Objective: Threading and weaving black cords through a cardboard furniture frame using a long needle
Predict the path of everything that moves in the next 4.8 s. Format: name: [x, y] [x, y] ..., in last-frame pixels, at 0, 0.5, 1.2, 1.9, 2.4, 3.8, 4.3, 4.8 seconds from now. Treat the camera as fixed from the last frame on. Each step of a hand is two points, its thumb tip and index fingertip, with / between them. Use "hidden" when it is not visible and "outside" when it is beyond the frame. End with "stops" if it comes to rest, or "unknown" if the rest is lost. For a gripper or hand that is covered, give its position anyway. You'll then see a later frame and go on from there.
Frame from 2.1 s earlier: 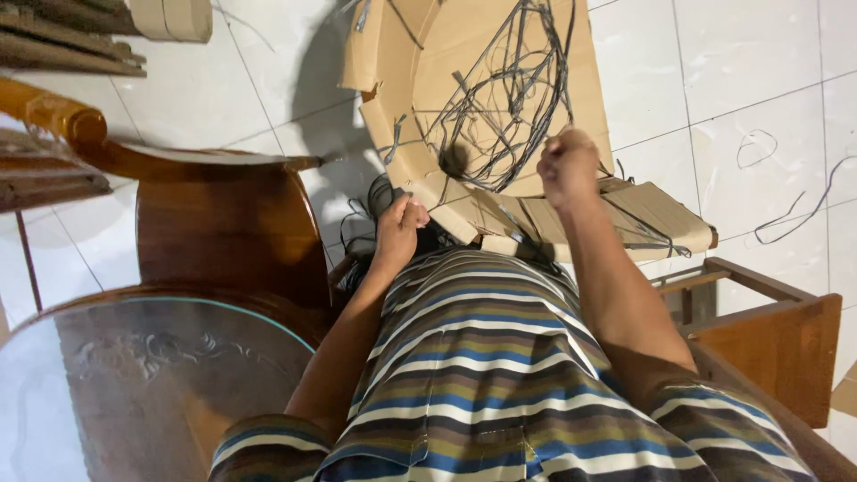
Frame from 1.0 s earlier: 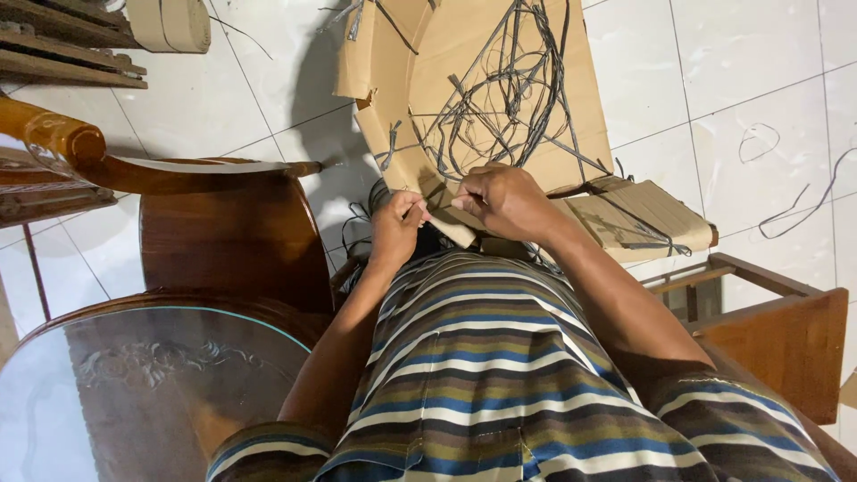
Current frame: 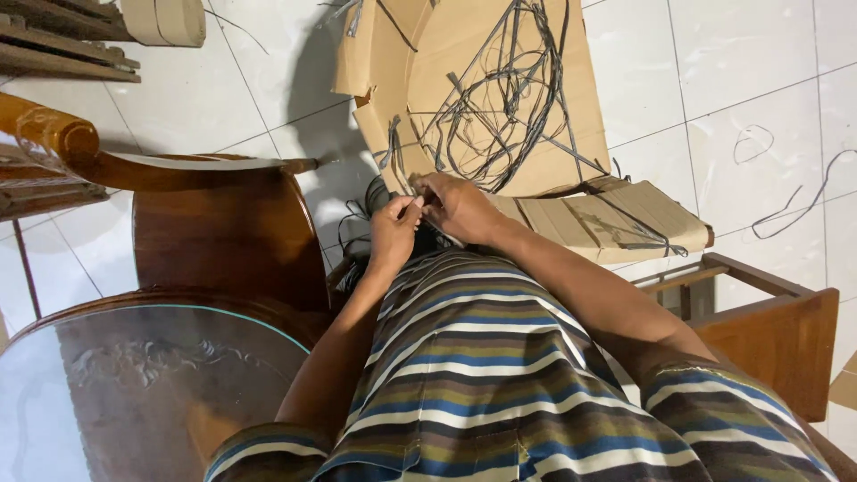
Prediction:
dark grey plastic tying cord: [423, 201] [417, 200] [416, 203] [423, 210] [429, 210] [443, 191] stops
left hand: [416, 202]/[417, 202] [411, 197]/[412, 195] [416, 216]/[404, 191] [424, 216]/[418, 205] [413, 226]/[407, 237] [389, 183]/[368, 178] [400, 145]/[365, 134] [397, 144]/[367, 142]
right hand: [426, 212]/[419, 187] [422, 207]/[424, 201] [422, 212]/[427, 206] [427, 207]/[429, 208] [441, 199]/[443, 194] [470, 209]/[471, 186] [486, 216]/[483, 201] [549, 152]/[545, 150]

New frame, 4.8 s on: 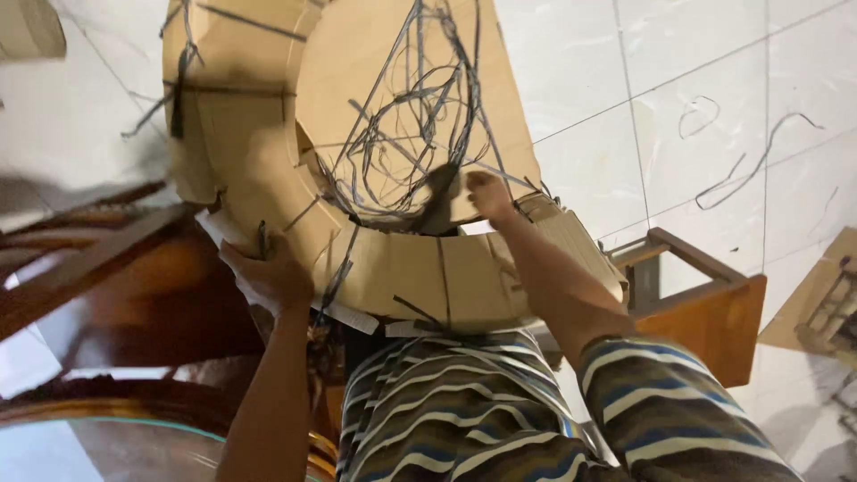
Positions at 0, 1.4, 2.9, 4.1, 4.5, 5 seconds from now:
dark grey plastic tying cord: hidden [421, 145] [429, 337] outside [223, 469] [278, 405]
left hand: [270, 233]/[232, 238] [269, 228]/[226, 232] [417, 365]/[433, 352] outside outside outside
right hand: [468, 184]/[465, 177] [410, 162]/[414, 163] [440, 327]/[421, 305] [480, 408]/[477, 402] [533, 307]/[531, 324] [615, 273]/[601, 296]

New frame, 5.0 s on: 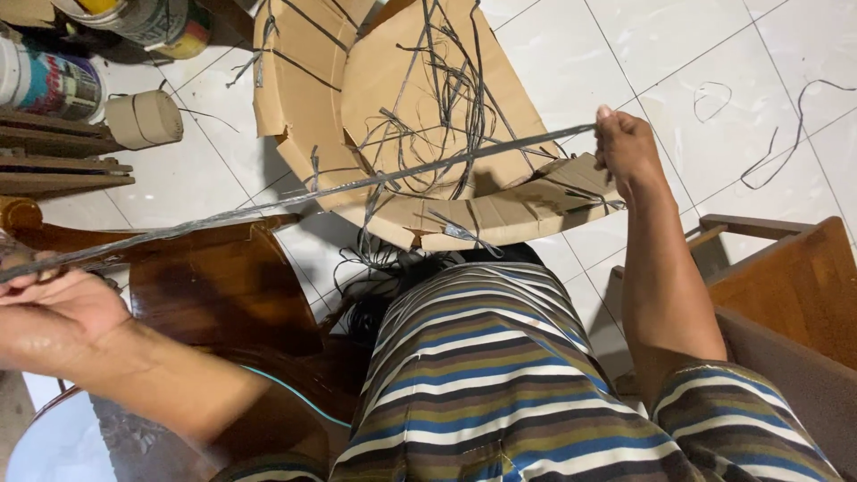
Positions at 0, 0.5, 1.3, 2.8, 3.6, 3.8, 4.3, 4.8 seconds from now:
dark grey plastic tying cord: [328, 191] [406, 247] [399, 249] [459, 190] [541, 202] [532, 127] [511, 182] [506, 175]
left hand: outside [382, 253]/[387, 251] [388, 258]/[379, 265] [276, 260]/[274, 251] [529, 241]/[526, 244] [526, 276]/[531, 284] [526, 296]/[525, 302] [531, 306]/[532, 307]
right hand: [600, 107]/[597, 135] [427, 234]/[425, 169] [411, 236]/[413, 236] [655, 111]/[660, 132] [558, 170]/[550, 174] [547, 118]/[545, 123] [519, 174]/[522, 172] [508, 169]/[516, 173]

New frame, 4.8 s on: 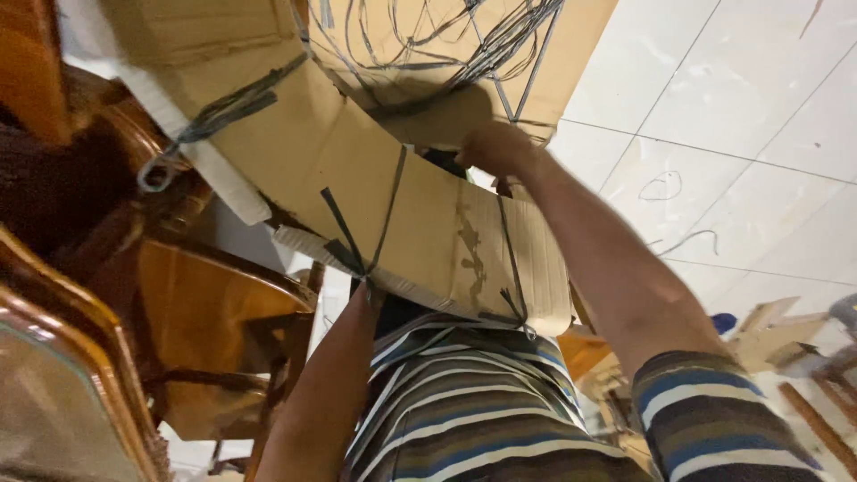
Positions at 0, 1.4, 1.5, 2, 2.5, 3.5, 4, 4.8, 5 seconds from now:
dark grey plastic tying cord: [462, 161] [413, 380] [412, 380] [422, 369] [415, 372] [460, 422] [437, 367] [456, 322] [436, 353]
left hand: [374, 283]/[374, 282] [398, 422]/[393, 421] [392, 425]/[387, 424] [399, 391]/[405, 369] [413, 355]/[413, 356] [438, 374]/[424, 377] [430, 371]/[428, 369] [416, 330]/[417, 340] [416, 331]/[415, 345]
right hand: [470, 160]/[474, 166] [410, 400]/[409, 379] [407, 400]/[406, 388] [424, 395]/[422, 379] [423, 405]/[429, 391] outside [449, 383]/[456, 372] [498, 313]/[505, 307] [446, 375]/[451, 344]

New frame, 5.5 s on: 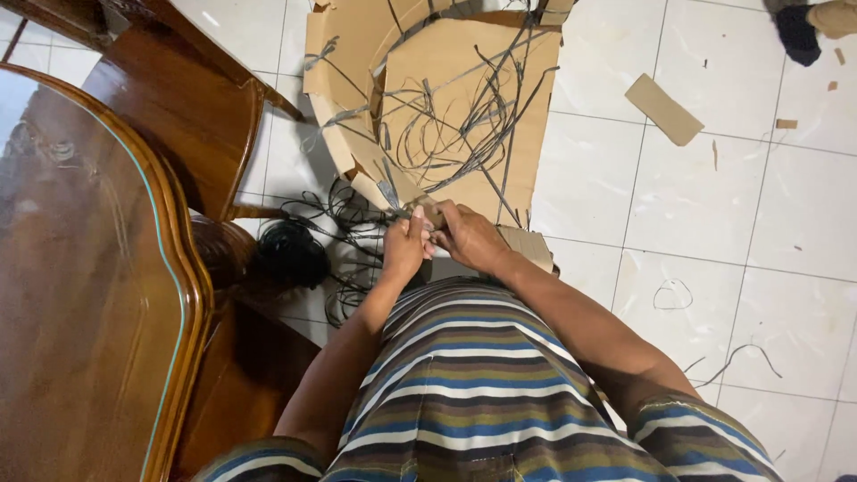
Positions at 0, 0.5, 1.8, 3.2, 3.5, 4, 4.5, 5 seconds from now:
dark grey plastic tying cord: [431, 225] [432, 233] [442, 218] [434, 226] [442, 225] [459, 226] [439, 230] [438, 232]
left hand: [419, 211]/[430, 235] [419, 213]/[428, 232] [430, 229]/[433, 231] [429, 230]/[433, 252] [430, 225]/[436, 243] [431, 224]/[435, 246] [423, 221]/[433, 242] [422, 219]/[430, 232]
right hand: [439, 235]/[438, 210] [441, 236]/[444, 220] [458, 205]/[457, 205] [440, 228]/[448, 231] [453, 216]/[455, 220] [485, 217]/[486, 215] [443, 235]/[444, 229] [452, 242]/[451, 231]

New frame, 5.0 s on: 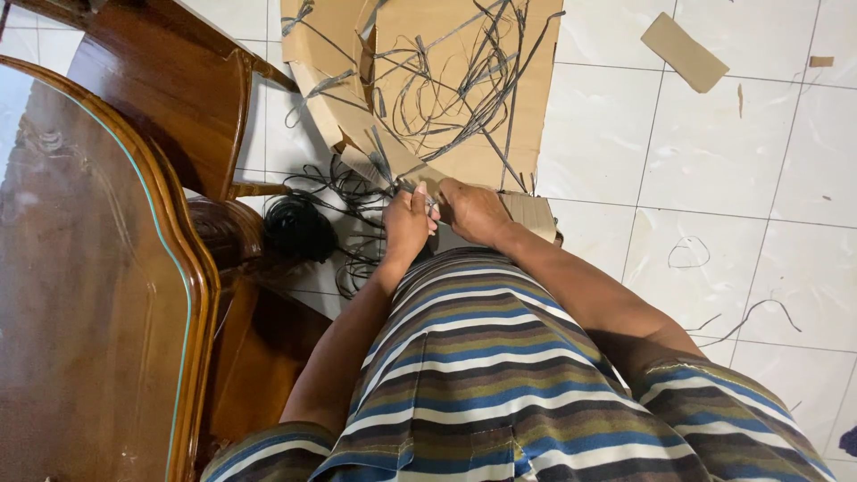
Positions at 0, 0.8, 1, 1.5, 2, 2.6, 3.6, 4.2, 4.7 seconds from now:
dark grey plastic tying cord: [435, 202] [438, 204] [443, 209] [441, 206] [436, 202] [451, 195] [447, 189] [439, 187] [434, 188]
left hand: [417, 190]/[428, 202] [421, 182]/[421, 173] [400, 203]/[400, 192] [446, 220]/[433, 220] [427, 229]/[425, 241] [428, 211]/[442, 211] [443, 200]/[441, 213] [442, 202]/[441, 207] [436, 191]/[430, 195]
right hand: [451, 212]/[448, 201] [446, 214]/[454, 212] [440, 215]/[454, 216] [440, 210]/[444, 210] [449, 190]/[449, 184] [473, 186]/[475, 187] [458, 150]/[447, 138] [463, 191]/[450, 176] [445, 201]/[442, 201]

